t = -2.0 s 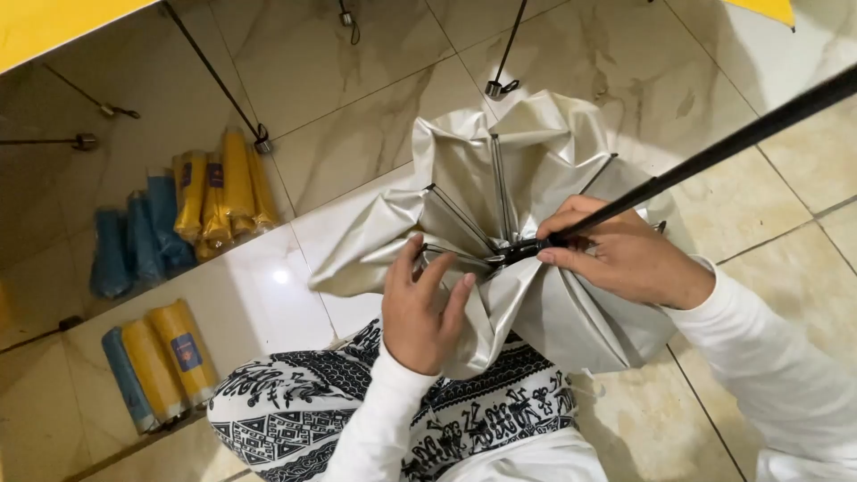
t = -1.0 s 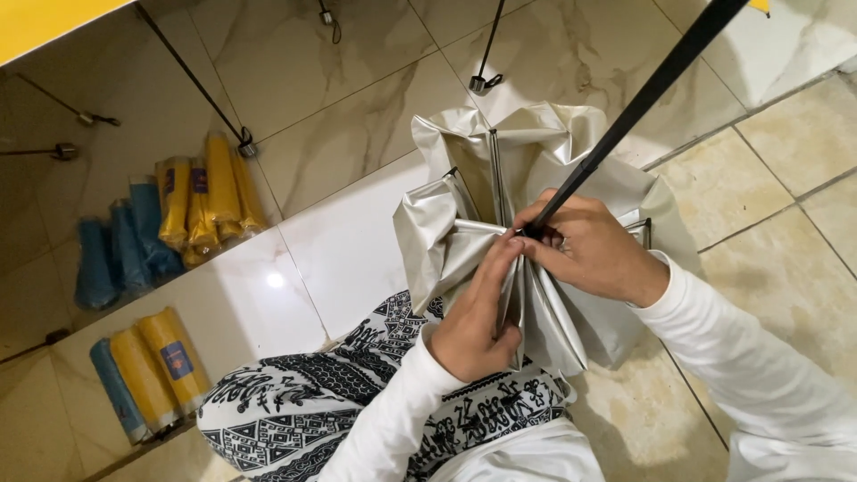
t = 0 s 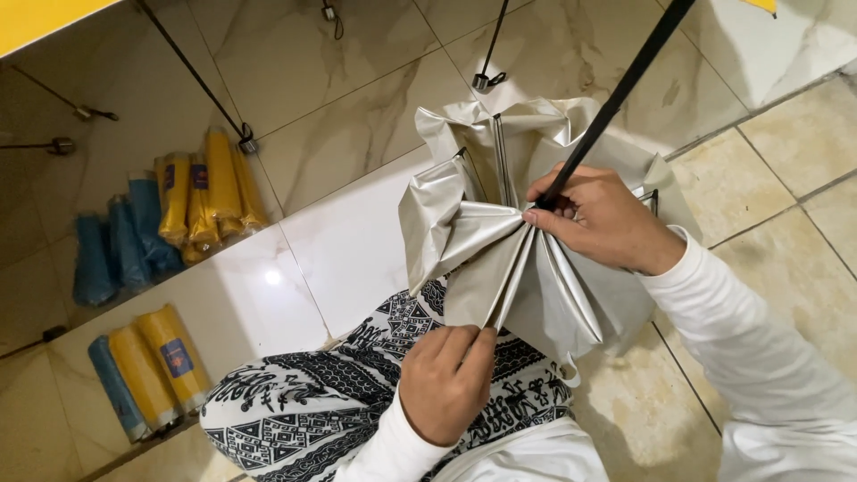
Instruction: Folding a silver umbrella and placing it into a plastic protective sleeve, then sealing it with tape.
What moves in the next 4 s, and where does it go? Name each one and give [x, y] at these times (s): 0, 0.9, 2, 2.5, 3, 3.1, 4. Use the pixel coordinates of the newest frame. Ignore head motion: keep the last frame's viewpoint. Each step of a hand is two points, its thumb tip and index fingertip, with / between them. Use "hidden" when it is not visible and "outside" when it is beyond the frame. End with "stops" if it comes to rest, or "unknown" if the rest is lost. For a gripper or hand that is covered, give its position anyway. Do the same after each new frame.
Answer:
silver folding umbrella: [530, 217] [516, 238] [526, 224] [524, 225] [523, 228] [522, 228] [515, 230]
left hand: [486, 337]/[491, 332] [467, 259]/[458, 229] [510, 278]/[527, 237] [448, 307]/[466, 290] [475, 282]/[461, 278] [467, 285]/[457, 284] [448, 306]/[432, 294]
right hand: [527, 215]/[529, 202] [523, 247]/[513, 233] [522, 229]/[527, 210] [529, 221]/[529, 209] [521, 228]/[521, 216] [521, 227]/[520, 216] [517, 226]/[515, 212]

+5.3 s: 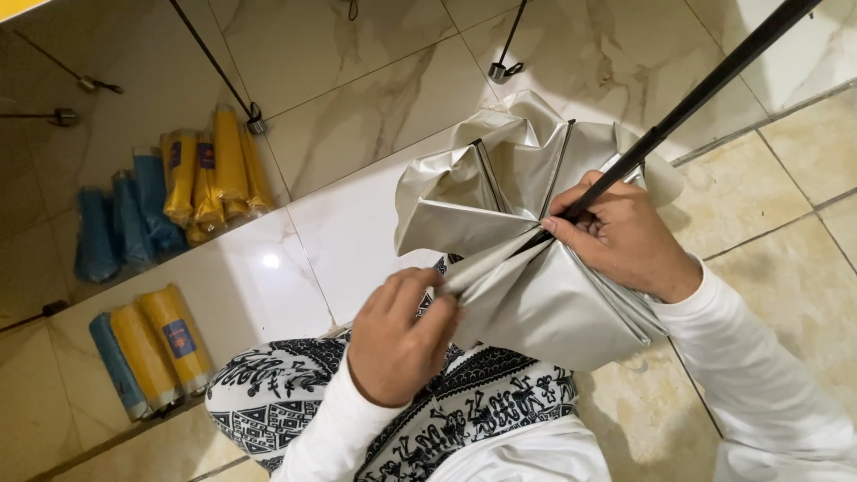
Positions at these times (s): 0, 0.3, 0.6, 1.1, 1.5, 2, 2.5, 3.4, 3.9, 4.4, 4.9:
silver folding umbrella: [540, 226] [541, 225] [539, 225] [538, 227] [538, 225] [538, 225] [539, 225] [541, 224] [544, 228] [555, 234] [557, 241]
left hand: [465, 305]/[448, 298] [440, 309]/[441, 293] [423, 323]/[427, 316] [439, 281]/[426, 270] [469, 310]/[454, 300] [455, 311]/[449, 302] [443, 308]/[431, 307] [417, 307]/[418, 298] [534, 293]/[538, 227] [603, 335]/[539, 243] [661, 361]/[559, 281]
right hand: [547, 223]/[546, 213] [545, 224]/[547, 215] [545, 222]/[545, 213] [544, 225]/[544, 219] [545, 221]/[545, 214] [544, 221]/[546, 216] [545, 223]/[547, 218] [545, 222]/[546, 218] [547, 229]/[544, 220] [567, 248]/[551, 217] [558, 253]/[557, 235]

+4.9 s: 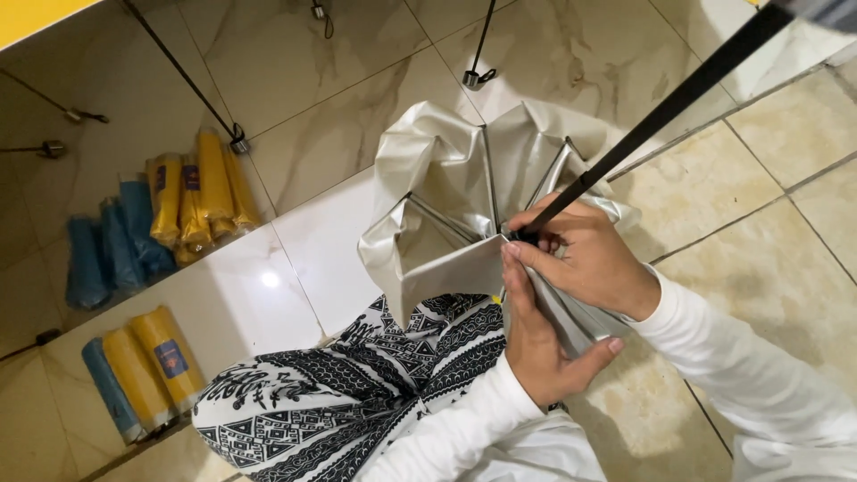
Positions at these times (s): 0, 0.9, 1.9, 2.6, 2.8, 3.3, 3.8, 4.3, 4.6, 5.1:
left hand: [615, 343]/[512, 272] [632, 341]/[539, 269] [516, 291]/[488, 227] [522, 337]/[511, 234] [510, 342]/[512, 283] [488, 336]/[480, 354] [518, 406]/[515, 356] [555, 354]/[515, 267] [572, 353]/[526, 267] [589, 342]/[534, 261]
right hand: [512, 246]/[510, 229] [511, 239]/[517, 218] [510, 250]/[501, 228] [508, 229]/[505, 214] [508, 226]/[510, 216] [508, 222]/[514, 218] [515, 242]/[513, 230] [515, 253]/[513, 241] stops

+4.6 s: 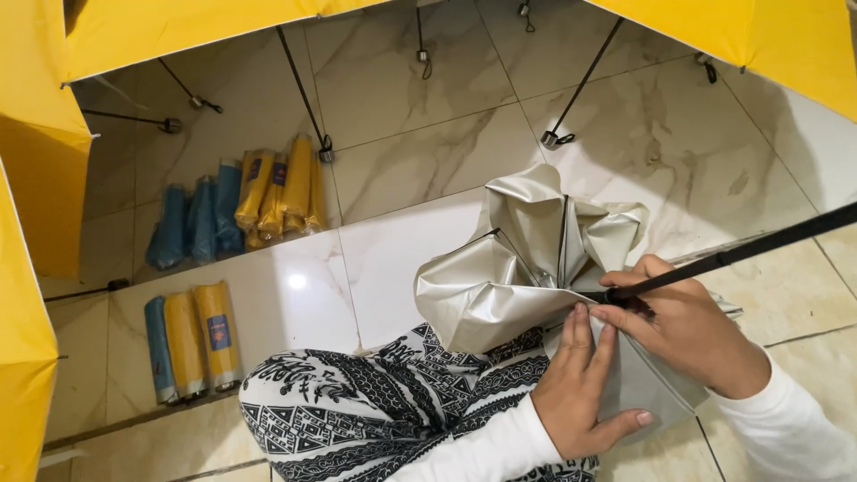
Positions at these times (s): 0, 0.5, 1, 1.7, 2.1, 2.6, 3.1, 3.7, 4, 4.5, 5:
silver folding umbrella: [578, 292] [583, 292] [581, 295] [573, 297] [573, 295] [580, 289] [592, 280] stops
left hand: [645, 419]/[607, 324] [664, 413]/[612, 321] [609, 436]/[610, 364] [515, 291]/[511, 264] [516, 310]/[518, 264] [529, 360]/[543, 249] [568, 384]/[577, 264] [587, 375]/[603, 296] [582, 390]/[574, 362] [566, 378]/[546, 374] [534, 369]/[526, 370]
right hand: [601, 312]/[602, 280] [600, 307]/[607, 283] [598, 306]/[604, 289] [587, 313]/[588, 297] [588, 305]/[591, 287] [587, 296]/[588, 274] [584, 287]/[588, 268] [590, 282]/[594, 272] [592, 279]/[594, 276] [597, 271]/[600, 266] [597, 279]/[599, 274]

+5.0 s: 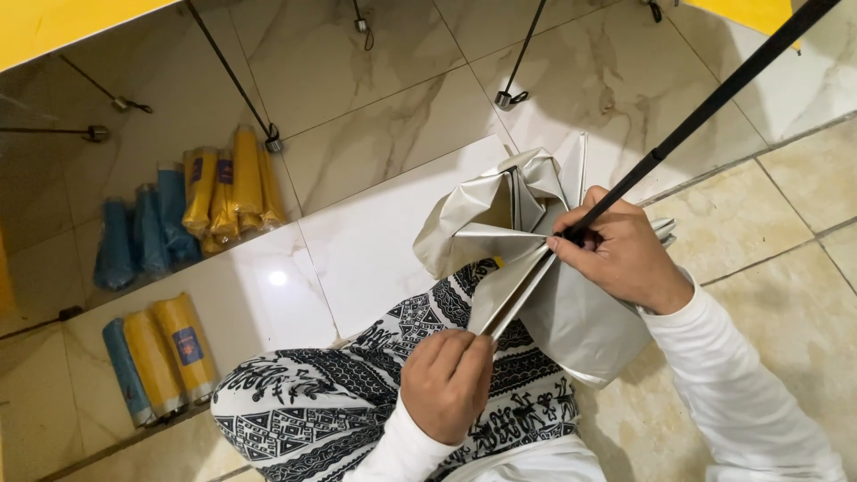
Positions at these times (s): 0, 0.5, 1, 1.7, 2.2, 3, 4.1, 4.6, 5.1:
left hand: [496, 340]/[488, 343] [464, 338]/[479, 337] [513, 338]/[509, 304] [620, 352]/[536, 258] [506, 254]/[491, 226] [506, 300]/[540, 242] [462, 310]/[453, 311] [440, 311]/[442, 316] [462, 291]/[476, 276]
right hand: [550, 240]/[553, 234] [548, 241]/[550, 235] [554, 262]/[553, 256] [554, 264]/[553, 243] [551, 262]/[558, 245] [548, 252]/[547, 238] [539, 239]/[542, 238] stops

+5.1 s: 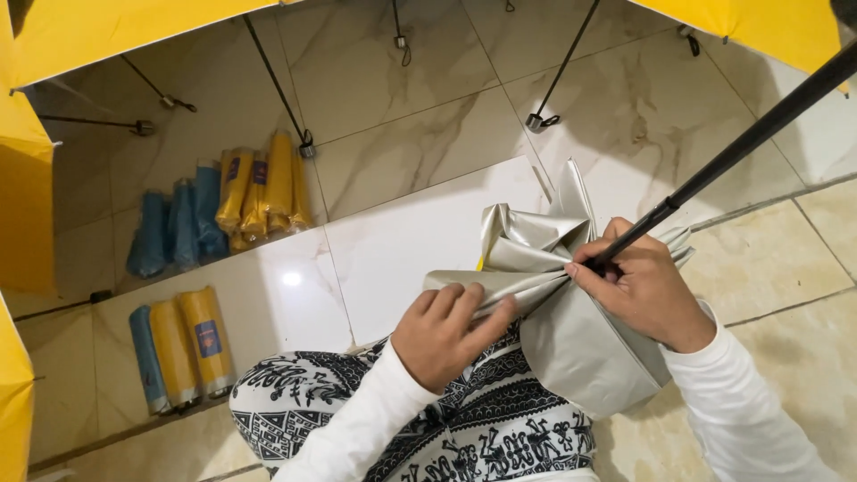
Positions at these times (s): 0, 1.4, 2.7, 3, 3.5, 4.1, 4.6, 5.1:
silver folding umbrella: [568, 274] [576, 274] [587, 284] [590, 286] [584, 293] [579, 296] [574, 291] [574, 291]
left hand: [491, 313]/[508, 299] [499, 372]/[501, 356] [635, 388]/[581, 291] [644, 402]/[583, 298] [637, 402]/[576, 310] [554, 305]/[558, 278] [507, 302]/[493, 299] [500, 307]/[501, 299]
right hand: [571, 267]/[574, 264] [581, 269]/[578, 266] [583, 301]/[590, 281] [584, 297]/[589, 295] [578, 315]/[581, 300] [577, 307]/[578, 302] [579, 296]/[577, 295] [578, 293]/[578, 291]

